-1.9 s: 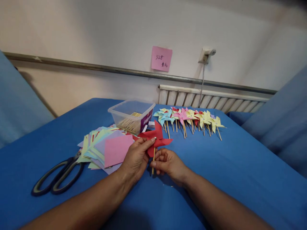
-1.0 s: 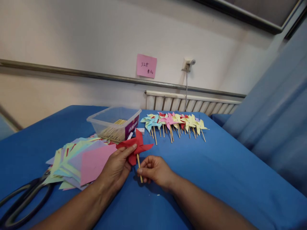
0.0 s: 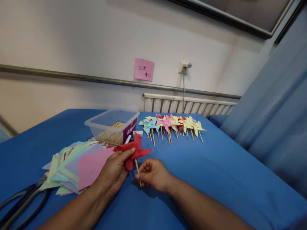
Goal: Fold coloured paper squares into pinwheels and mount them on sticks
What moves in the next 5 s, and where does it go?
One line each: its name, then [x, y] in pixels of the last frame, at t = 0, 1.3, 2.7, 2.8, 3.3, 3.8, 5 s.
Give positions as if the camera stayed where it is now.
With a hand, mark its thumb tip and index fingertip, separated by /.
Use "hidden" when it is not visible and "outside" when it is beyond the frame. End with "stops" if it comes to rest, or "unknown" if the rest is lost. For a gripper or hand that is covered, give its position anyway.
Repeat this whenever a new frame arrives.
red paper pinwheel on a stick: [134, 152] [172, 127] [194, 128] [194, 129] stops
pink paper square: [94, 167] [94, 167] [94, 167] [94, 167] [94, 167] [99, 171] [137, 163]
left hand: [137, 149]/[135, 151] [142, 154]/[144, 154] [149, 162]/[148, 162] [150, 168]/[150, 166] [147, 177]/[150, 178] [97, 171]/[98, 161] [132, 152]/[134, 159]
right hand: [131, 177]/[139, 174] [170, 141]/[171, 145] [197, 136]/[198, 139] [198, 135]/[199, 137] [145, 160]/[148, 157] [142, 163]/[145, 162] [144, 158]/[146, 162]

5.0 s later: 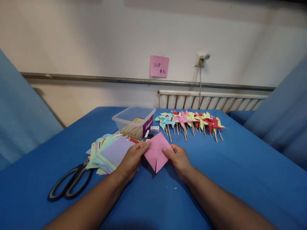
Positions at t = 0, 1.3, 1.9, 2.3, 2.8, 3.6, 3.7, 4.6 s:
pink paper square: [157, 152] [151, 152] [153, 154] [153, 149] [153, 149] [152, 148] stops
left hand: [152, 143]/[154, 149] [152, 148]/[156, 147] [151, 149]/[154, 148] [153, 148]/[155, 142] [154, 150]/[156, 144] [152, 147]/[156, 141] stops
right hand: [163, 149]/[164, 152] [167, 145]/[164, 146] [164, 153]/[160, 149] [164, 156]/[161, 145] [160, 157]/[159, 156] [159, 159]/[156, 155] [160, 158]/[157, 156] [162, 155]/[159, 154]

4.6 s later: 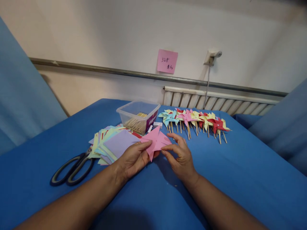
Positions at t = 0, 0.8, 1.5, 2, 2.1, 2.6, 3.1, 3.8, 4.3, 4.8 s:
pink paper square: [156, 142] [156, 144] [156, 145] [157, 145] [157, 144] [157, 145] [158, 145] [160, 150] [161, 167] [164, 149]
left hand: [155, 143]/[159, 137] [157, 144]/[161, 143] [159, 146]/[162, 144] [160, 147]/[162, 145] [160, 147]/[161, 145] [160, 147]/[162, 144] [161, 148]/[163, 143] [161, 151]/[163, 148] [162, 167]/[160, 166] [161, 149]/[164, 148]
right hand: [164, 151]/[161, 149] [166, 152]/[166, 155] [165, 153]/[164, 157] [164, 154]/[164, 157] [164, 154]/[163, 157] [164, 153]/[164, 158] [164, 154]/[164, 158] [169, 146]/[170, 143] [158, 166]/[157, 164] [166, 146]/[163, 145]

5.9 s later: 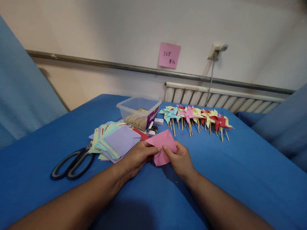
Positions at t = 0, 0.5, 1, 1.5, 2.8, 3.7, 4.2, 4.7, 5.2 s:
pink paper square: [162, 147] [159, 146] [156, 144] [156, 144] [157, 147] [167, 147] [166, 147] [156, 141] [160, 144]
left hand: [164, 149]/[166, 142] [160, 147]/[162, 143] [156, 143]/[159, 138] [160, 145]/[161, 142] [163, 151]/[163, 148] [164, 149]/[165, 148] [165, 148]/[166, 145] [155, 141]/[157, 136] [160, 147]/[160, 146]
right hand: [163, 146]/[162, 144] [165, 146]/[166, 139] [162, 158]/[156, 151] [162, 151]/[164, 154] [161, 151]/[164, 154] [166, 143]/[163, 142] [164, 144]/[161, 142] [164, 152]/[166, 134] [162, 150]/[164, 154]

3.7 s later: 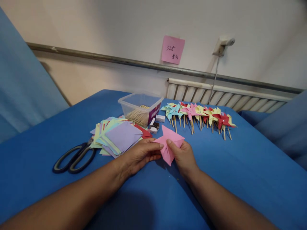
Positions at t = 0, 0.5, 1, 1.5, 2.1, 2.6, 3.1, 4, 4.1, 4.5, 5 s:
pink paper square: [168, 144] [167, 144] [158, 137] [161, 141] [163, 141] [162, 149] [163, 150] [165, 145] [165, 144] [156, 137] [160, 141]
left hand: [165, 145]/[166, 145] [166, 144]/[167, 141] [156, 137]/[158, 133] [161, 144]/[161, 143] [163, 144]/[163, 144] [163, 150]/[164, 151] [164, 150]/[162, 150] unknown
right hand: [167, 140]/[164, 139] [166, 140]/[162, 139] [165, 149]/[167, 130] [163, 147]/[165, 151] [163, 146]/[168, 151] [167, 145]/[169, 136] [163, 148]/[165, 143] [165, 143]/[169, 139] [165, 143]/[168, 138] [162, 151]/[165, 134] [163, 146]/[164, 152]

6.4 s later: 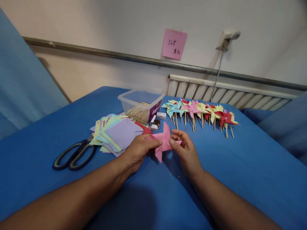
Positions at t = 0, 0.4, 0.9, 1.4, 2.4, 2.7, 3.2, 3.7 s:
pink paper square: [163, 142] [163, 144] [163, 146] [161, 147] [143, 122] [144, 123] stops
left hand: [164, 143]/[165, 142] [165, 146]/[163, 146] [163, 149]/[161, 149] [162, 147]/[156, 148] [143, 124]/[140, 125] [145, 124]/[143, 125] stops
right hand: [170, 140]/[173, 132] [165, 144]/[168, 136] [163, 147]/[166, 139] [170, 136]/[170, 136] [155, 125]/[154, 124] [158, 128]/[157, 129] stops

